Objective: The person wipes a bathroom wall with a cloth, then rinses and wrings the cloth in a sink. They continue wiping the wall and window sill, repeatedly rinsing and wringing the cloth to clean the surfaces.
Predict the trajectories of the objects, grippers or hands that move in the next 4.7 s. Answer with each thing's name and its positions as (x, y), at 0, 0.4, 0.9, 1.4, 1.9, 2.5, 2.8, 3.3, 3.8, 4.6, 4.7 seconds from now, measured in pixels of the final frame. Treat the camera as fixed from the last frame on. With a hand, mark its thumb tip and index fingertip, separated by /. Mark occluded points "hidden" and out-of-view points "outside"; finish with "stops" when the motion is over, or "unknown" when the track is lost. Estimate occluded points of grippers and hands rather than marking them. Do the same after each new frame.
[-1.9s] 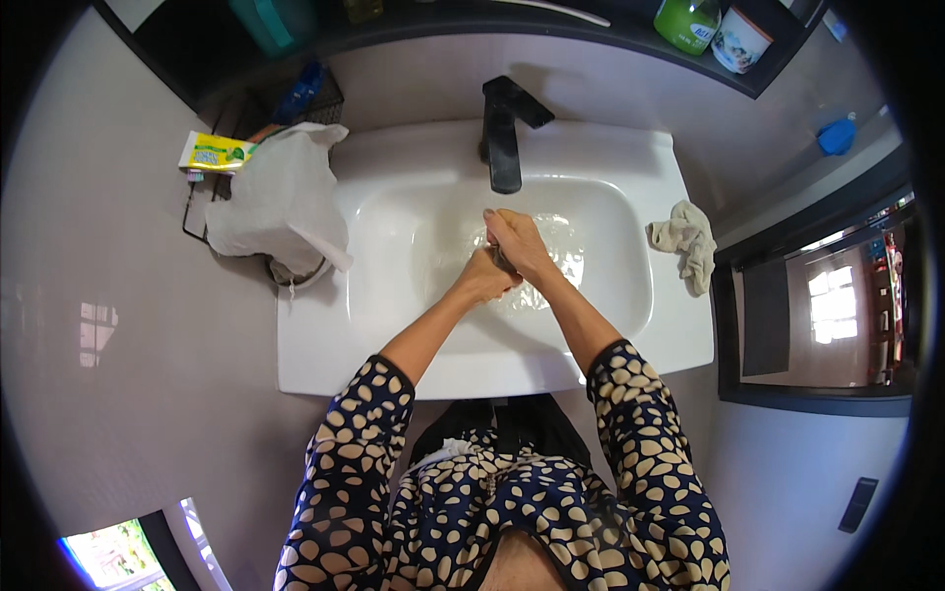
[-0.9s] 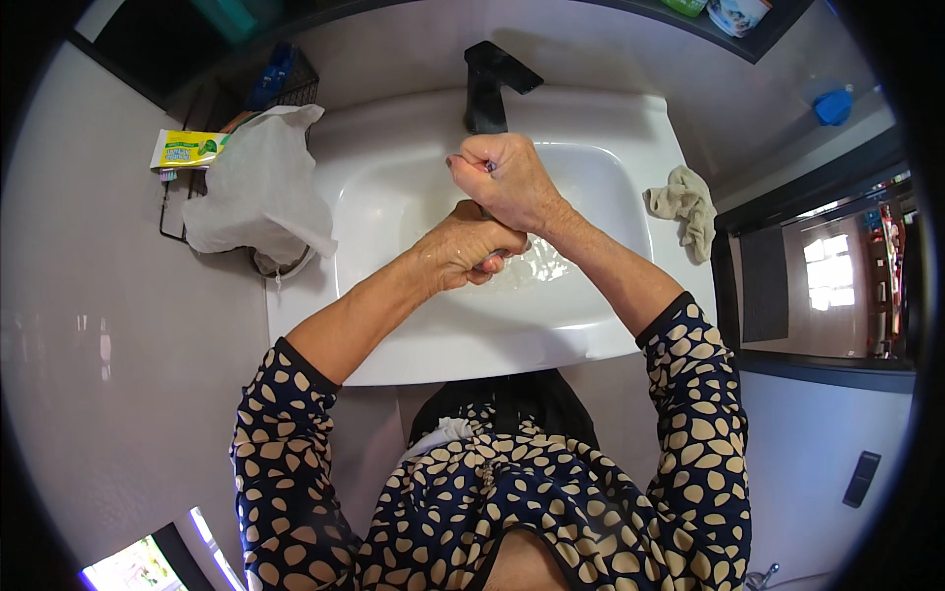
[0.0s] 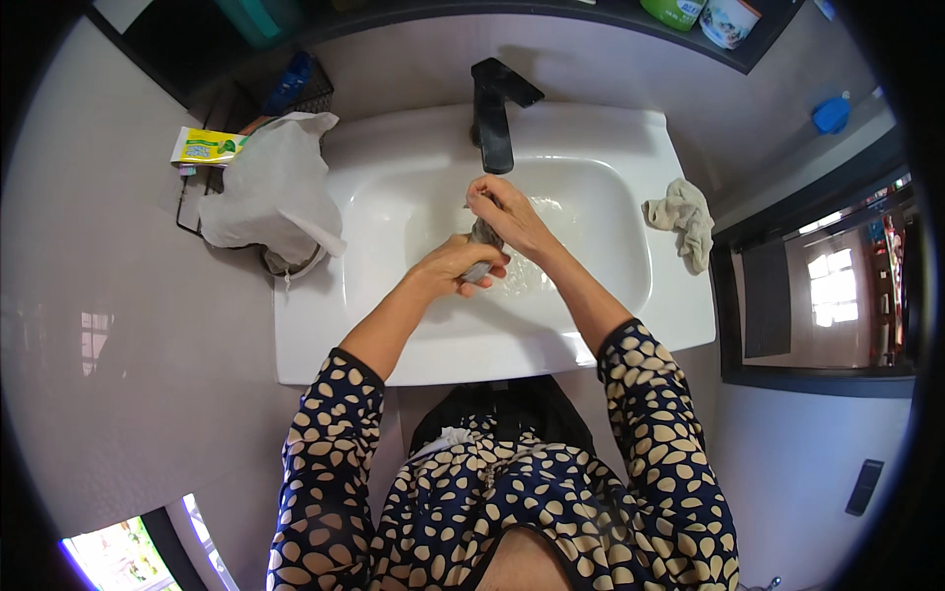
grey cleaning cloth: (481, 248) (494, 304) (495, 285) (496, 267) (496, 251) (412, 371) (368, 452) (341, 523) (309, 550) (173, 402) (165, 403)
left hand: (505, 260)/(499, 264) (501, 323)/(487, 312) (515, 285)/(503, 281) (521, 266)/(509, 262) (530, 282)/(486, 276) (407, 386)/(403, 367) (328, 470)/(324, 458) (296, 534)/(290, 514) (324, 560)/(293, 540) (271, 580)/(253, 586) (264, 576)/(246, 583)
right hand: (476, 209)/(476, 200) (495, 280)/(469, 263) (520, 252)/(507, 240) (538, 259)/(526, 242) (513, 254)/(513, 260) (443, 354)/(442, 343) (428, 431)/(429, 425) (374, 513)/(351, 485) (345, 529)/(339, 525) (175, 433)/(157, 416) (166, 437)/(148, 416)

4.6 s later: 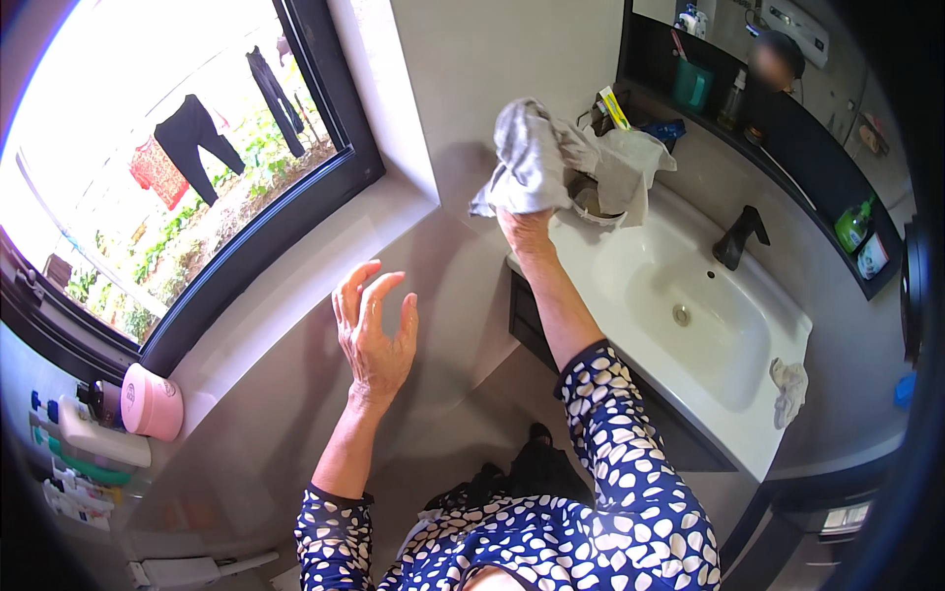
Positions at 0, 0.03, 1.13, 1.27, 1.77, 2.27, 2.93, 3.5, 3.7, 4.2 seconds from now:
grey cleaning cloth: (529, 160) (524, 154) (480, 92) (473, 82) (615, 26) (535, 25) (501, 3) (620, 6) (597, 6) (449, 19)
left hand: (407, 300)/(400, 279) (406, 292)/(399, 271) (409, 152)/(360, 126) (411, 154)/(364, 128) (403, 167)/(344, 158) (421, 151)/(366, 137) (414, 164)/(359, 148) (408, 170)/(352, 163) (418, 165)/(369, 145) (415, 159)/(368, 127)
right hand: (493, 170)/(503, 151) (486, 164)/(494, 145) (450, 110)/(445, 56) (466, 109)/(460, 58) (587, 19)/(596, 8) (515, 43)/(507, 23) (494, 3)/outside outside outside (418, 52)/(418, 3)

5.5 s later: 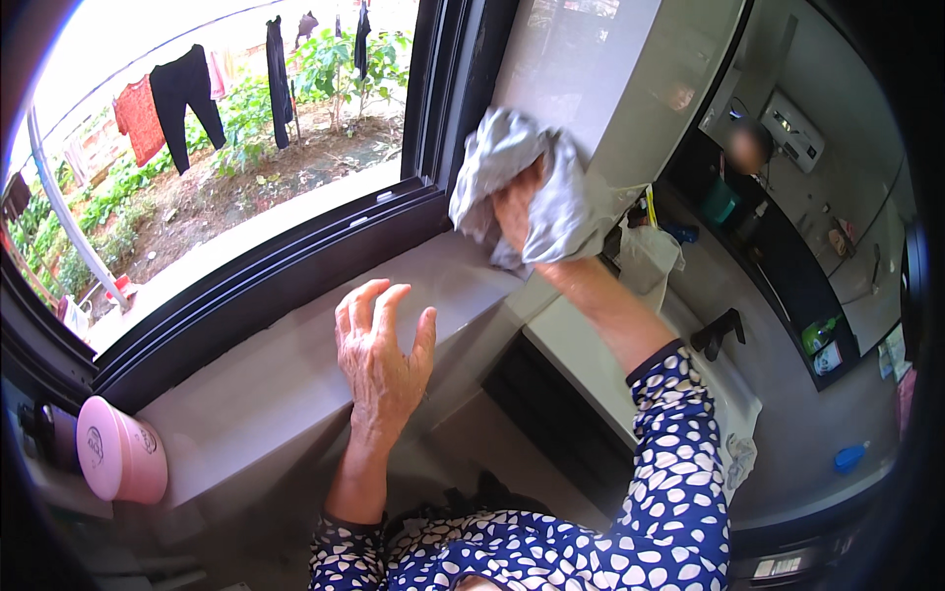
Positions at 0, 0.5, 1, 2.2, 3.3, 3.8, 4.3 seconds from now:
grey cleaning cloth: (529, 185) (482, 275) (432, 257) (531, 224) (589, 180) (660, 159) (622, 157)
left hand: (426, 317)/(407, 290) (415, 316)/(400, 300) (402, 306)/(382, 280) (407, 315)/(391, 303) (395, 316)/(381, 308) (382, 325)/(366, 315) (487, 285)/(471, 231)
right hand: (501, 192)/(498, 167) (474, 304)/(462, 288) (402, 290)/(418, 261) (480, 227)/(479, 223) (585, 185)/(606, 163) (649, 156)/(668, 143) (617, 168)/(635, 144)

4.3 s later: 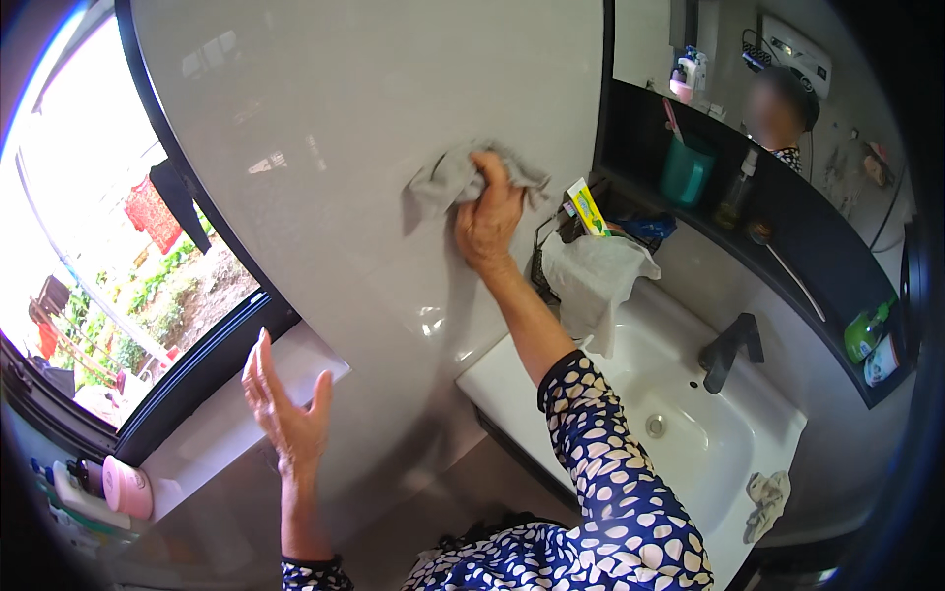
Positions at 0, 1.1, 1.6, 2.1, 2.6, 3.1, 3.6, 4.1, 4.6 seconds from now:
grey cleaning cloth: (472, 177) (430, 229) (514, 259) (484, 292) (463, 339) (335, 422) (314, 372) (208, 443) (237, 491)
left hand: (319, 376)/(268, 340) (356, 361)/(304, 334) (358, 357)/(304, 321) (340, 423)/(294, 387) (315, 520)/(301, 504) (239, 504)/(212, 487) (244, 502)/(185, 475) (232, 541)/(172, 519) (242, 544)/(197, 527)
right hand: (475, 192)/(481, 153) (444, 245)/(455, 206) (497, 273)/(523, 261) (463, 306)/(490, 284) (429, 342)/(455, 325) (321, 436)/(312, 403) (287, 383)/(279, 368) (182, 466)/(180, 453) (231, 510)/(214, 507)

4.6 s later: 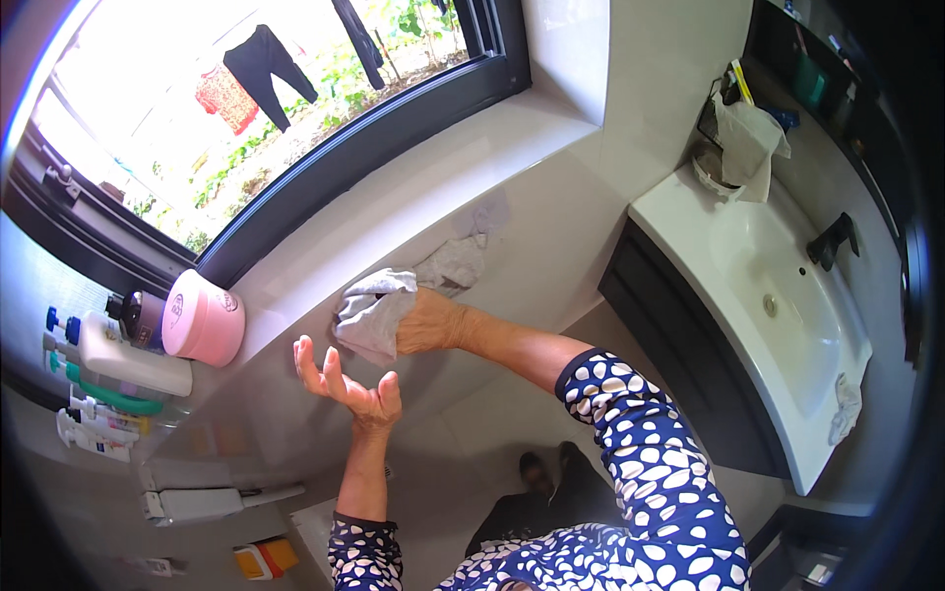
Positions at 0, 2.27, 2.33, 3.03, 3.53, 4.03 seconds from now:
grey cleaning cloth: (391, 300) (610, 208) (617, 210) (585, 285) (514, 292) (620, 229)
left hand: (395, 373)/(330, 349) (442, 354)/(428, 349) (445, 354)/(432, 349) (441, 351)/(433, 347) (471, 329)/(464, 318) (462, 347)/(458, 341)
right hand: (372, 333)/(349, 327) (582, 210)/(605, 187) (596, 212)/(620, 194) (586, 274)/(597, 266) (493, 308)/(490, 294) (609, 226)/(623, 208)

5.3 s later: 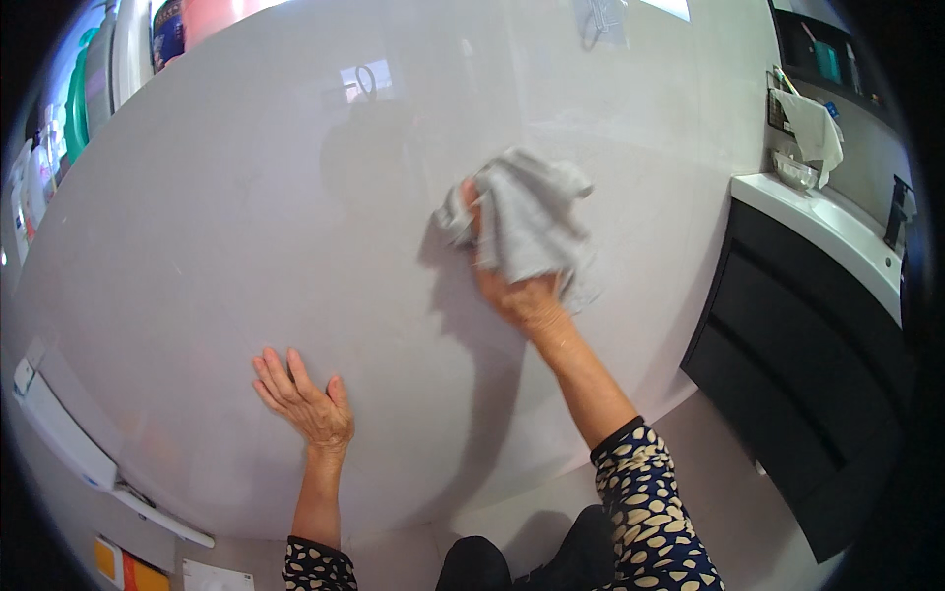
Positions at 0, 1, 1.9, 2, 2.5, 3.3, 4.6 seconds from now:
grey cleaning cloth: (520, 219) (461, 138) (552, 50) (501, 39) (227, 205) (532, 204) (518, 436)
left hand: (334, 375)/(292, 350) (342, 379)/(299, 353) (350, 375)/(304, 349) (351, 376)/(305, 350) (360, 389)/(304, 367) (320, 407)/(279, 390) (467, 443)/(442, 399)
right hand: (486, 242)/(480, 196) (396, 167)/(406, 98) (486, 54)/(506, 9) (438, 46)/outside (218, 261)/(191, 235) (492, 207)/(509, 161) (520, 400)/(493, 387)

